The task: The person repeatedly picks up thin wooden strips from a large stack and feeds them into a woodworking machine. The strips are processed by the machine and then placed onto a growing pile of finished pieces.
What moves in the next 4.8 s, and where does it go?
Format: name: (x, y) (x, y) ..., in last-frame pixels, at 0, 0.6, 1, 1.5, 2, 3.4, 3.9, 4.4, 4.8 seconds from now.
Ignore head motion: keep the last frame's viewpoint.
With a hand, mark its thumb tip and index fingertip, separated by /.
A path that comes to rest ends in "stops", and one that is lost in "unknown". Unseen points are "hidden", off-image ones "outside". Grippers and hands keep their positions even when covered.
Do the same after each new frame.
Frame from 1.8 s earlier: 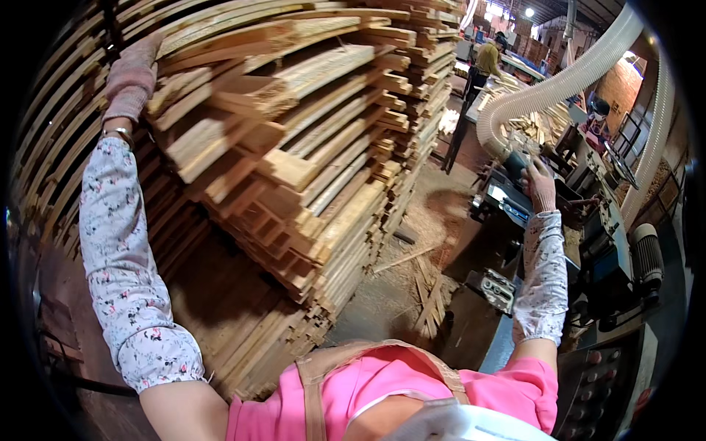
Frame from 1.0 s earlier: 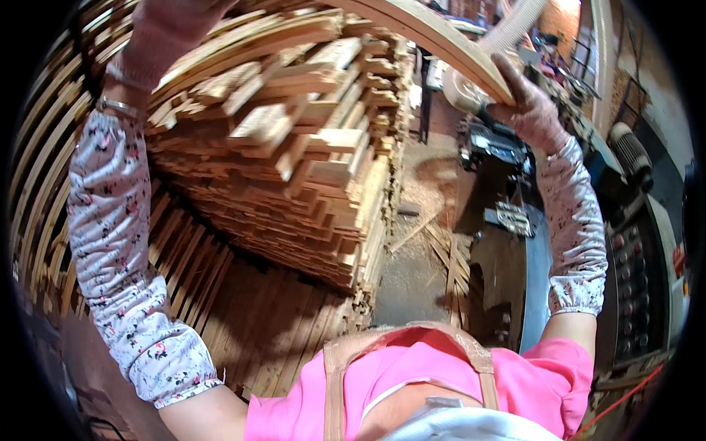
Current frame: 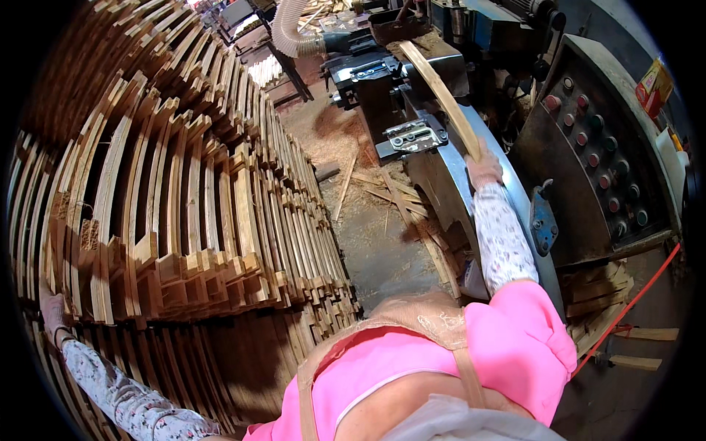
curved wooden strips: (442, 97) (478, 157) (464, 124) (453, 115) hidden hidden hidden hidden hidden
curved wooden strips: hidden hidden (34, 153) (369, 127) (473, 134) (450, 119) hidden hidden hidden
curved wooden strips: hidden hidden hidden hidden hidden hidden (341, 117) (488, 162) (477, 110)
left hand: (53, 302)/(41, 277) (41, 305)/(30, 290) unknown
right hand: (468, 156)/(484, 137) (503, 214)/(505, 210) (469, 144)/(474, 136) (457, 219)/(461, 184) (500, 201)/(511, 186) (438, 136)/(439, 107) (457, 199)/(459, 166) (508, 234)/(522, 218) (496, 176)/(504, 170)

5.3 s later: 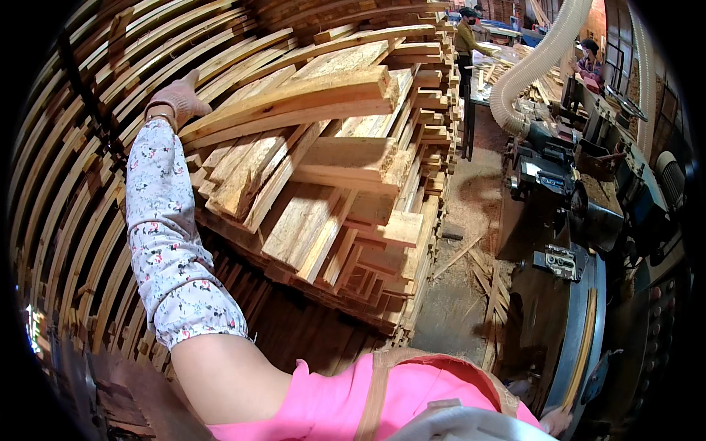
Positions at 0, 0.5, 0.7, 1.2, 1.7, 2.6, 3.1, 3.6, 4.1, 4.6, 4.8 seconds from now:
curved wooden strips: (581, 347) (593, 286) (594, 278) hidden hidden hidden hidden hidden hidden hidden hidden
curved wooden strips: (245, 63) (249, 28) outside (548, 248) (572, 299) (545, 275) (616, 296) (591, 300) (588, 291) (616, 305) (616, 305)
curved wooden strip: hidden hidden hidden hidden (301, 145) (301, 145) (301, 145) (301, 145) (174, 168) (589, 206) (581, 271)
left hand: (201, 109)/(196, 77) (161, 90)/(173, 56) (155, 50)/outside unknown
right hand: (565, 404)/(571, 403) (581, 317)/(588, 311) (578, 298)/(587, 289) (627, 222)/(607, 163) (569, 313)/(578, 295) (541, 360)/(556, 340) (580, 357)/(595, 350) (572, 361)/(582, 354) (580, 335)/(585, 330) (576, 242)/(559, 235) (569, 323)/(574, 309)

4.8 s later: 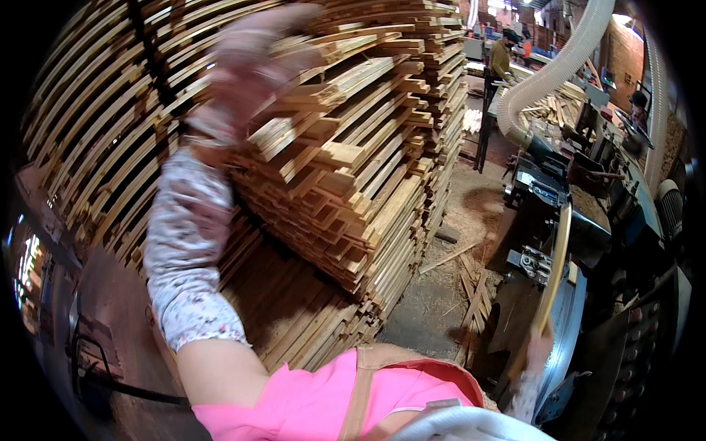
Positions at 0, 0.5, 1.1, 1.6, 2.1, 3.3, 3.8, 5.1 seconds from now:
curved wooden strip: (554, 273) (571, 288) hidden hidden hidden hidden hidden hidden
curved wooden strip: hidden (240, 62) (551, 223) (579, 295) (579, 278) hidden hidden hidden
curved wooden strips: hidden hidden hidden (446, 65) (537, 209) (558, 340) (566, 308) hidden
curved wooden strip: hidden hidden hidden hidden hidden hidden (386, 39) (551, 328)
left hand: (316, 58)/(315, 12) (177, 88)/(167, 82) (349, 82)/(353, 6) (404, 84)/(417, 61) (524, 318)/(534, 311) (426, 41)/(421, 15) (452, 38)/(446, 36) (301, 72)/(314, 46)
right hand: (534, 325)/(542, 314) (563, 310)/(566, 307) (550, 303)/(563, 285) (566, 318)/(570, 314) (507, 327)/(550, 310) (525, 391)/(539, 384) (548, 354)/(553, 353) (521, 391)/(531, 380)

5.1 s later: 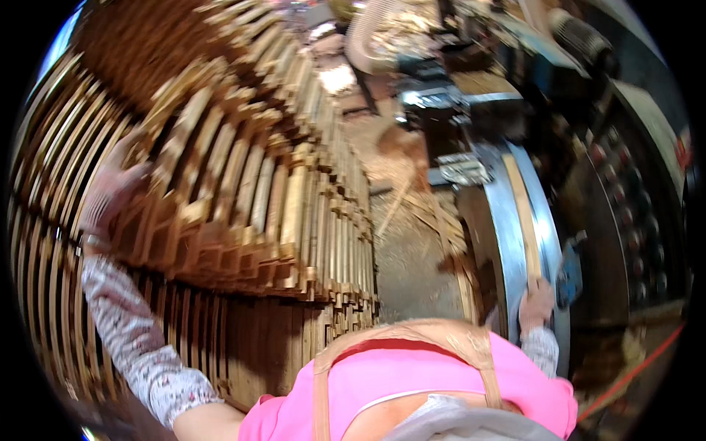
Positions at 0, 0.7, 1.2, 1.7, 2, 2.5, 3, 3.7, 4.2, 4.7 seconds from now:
curved wooden strip: (523, 215) (507, 181) hidden hidden hidden hidden hidden hidden hidden hidden
curved wooden strip: (168, 101) (234, 173) (523, 212) (503, 183) (503, 183) hidden hidden hidden hidden hidden
curved wooden strip: hidden hidden (214, 66) (374, 95) (495, 167) (527, 161) (521, 161) hidden hidden hidden
curved wooden strips: hidden hidden hidden hidden (200, 79) (227, 37) (467, 165) (512, 202) (526, 201) (498, 167)
left hand: (138, 165)/(137, 136) (399, 239)/(402, 234) (193, 86)/(191, 70) (408, 196)/(406, 184) (196, 97)/(188, 85) (183, 89)/(189, 77) (349, 66)/(366, 41) (143, 149)/(138, 128) (138, 150)/(138, 130) (142, 146)/(143, 126)
right hand: (529, 290)/(533, 275) (330, 193)/(317, 180) (530, 269)/(535, 255) (402, 134)/(376, 143) (512, 234)/(519, 212) (521, 182)/(522, 176) (488, 259)/(491, 235) (526, 282)/(540, 258) (528, 273)/(550, 254) (512, 239)/(528, 223)

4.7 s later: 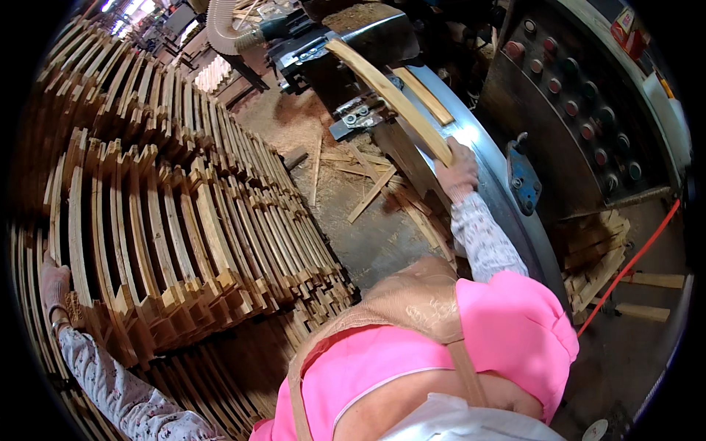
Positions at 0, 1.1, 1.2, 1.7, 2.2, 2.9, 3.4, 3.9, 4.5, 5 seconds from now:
curved wooden strips: (394, 98) (433, 99) (433, 99) hidden hidden hidden hidden hidden hidden hidden
curved wooden strips: (56, 215) (283, 126) (327, 125) (442, 102) (457, 126) (401, 85) hidden hidden hidden hidden
curved wooden strips: hidden hidden hidden hidden (70, 204) (80, 168) (403, 128) (424, 58) (459, 143) (438, 118)
curved wooden strip: hidden hidden hidden hidden hidden hidden hidden hidden (55, 239) (75, 203)
left hand: (58, 269)/(49, 249) (248, 116)/(292, 89) (293, 120)/(333, 86) (63, 144)/(60, 102) (75, 258)/(58, 242) (43, 235)/(39, 189) (54, 180)/(44, 143) (64, 278)/(55, 265) (54, 294)/(46, 276) (67, 247)/(61, 234)
right hand: (440, 162)/(450, 140) (375, 171)/(365, 127) (404, 185)/(404, 151) (476, 172)/(483, 153) (481, 192)/(488, 173) (382, 111)/(387, 82) (456, 210)/(469, 178) (447, 120)/(463, 99) (495, 211)/(499, 193) (364, 111)/(364, 70)

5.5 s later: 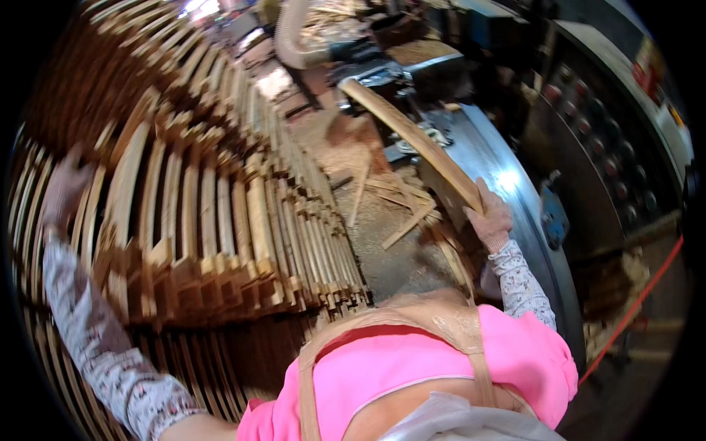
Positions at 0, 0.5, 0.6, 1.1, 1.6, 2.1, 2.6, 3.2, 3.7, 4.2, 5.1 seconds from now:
curved wooden strip: (417, 139) (472, 136) (464, 125) (433, 120) hidden hidden hidden hidden hidden hidden hidden
curved wooden strips: hidden (90, 189) (83, 196) (99, 178) (401, 162) (485, 131) (492, 168) (467, 128) (463, 114) hidden hidden
curved wooden strips: hidden hidden hidden hidden hidden (86, 205) (92, 199) (73, 182) (355, 143) (502, 199) (495, 177)
left hand: (91, 169)/(83, 146) (75, 232)/(75, 220) (72, 236)/(70, 220) (73, 256)/(70, 220) (164, 113)/(187, 74) (80, 249)/(66, 239) (89, 256)/(79, 245) (50, 288)/(42, 248) (310, 127)/(335, 107) (392, 190)/(411, 152) (127, 226)/(110, 199)
right hand: (470, 210)/(479, 179) (489, 172)/(493, 169) (471, 151)/(477, 147) (326, 125)/(323, 69) (467, 237)/(468, 212) (504, 189)/(515, 173) (523, 257)/(531, 241) (475, 154)/(477, 151) (443, 209)/(448, 172) (521, 274)/(533, 255) (528, 248)/(533, 233)

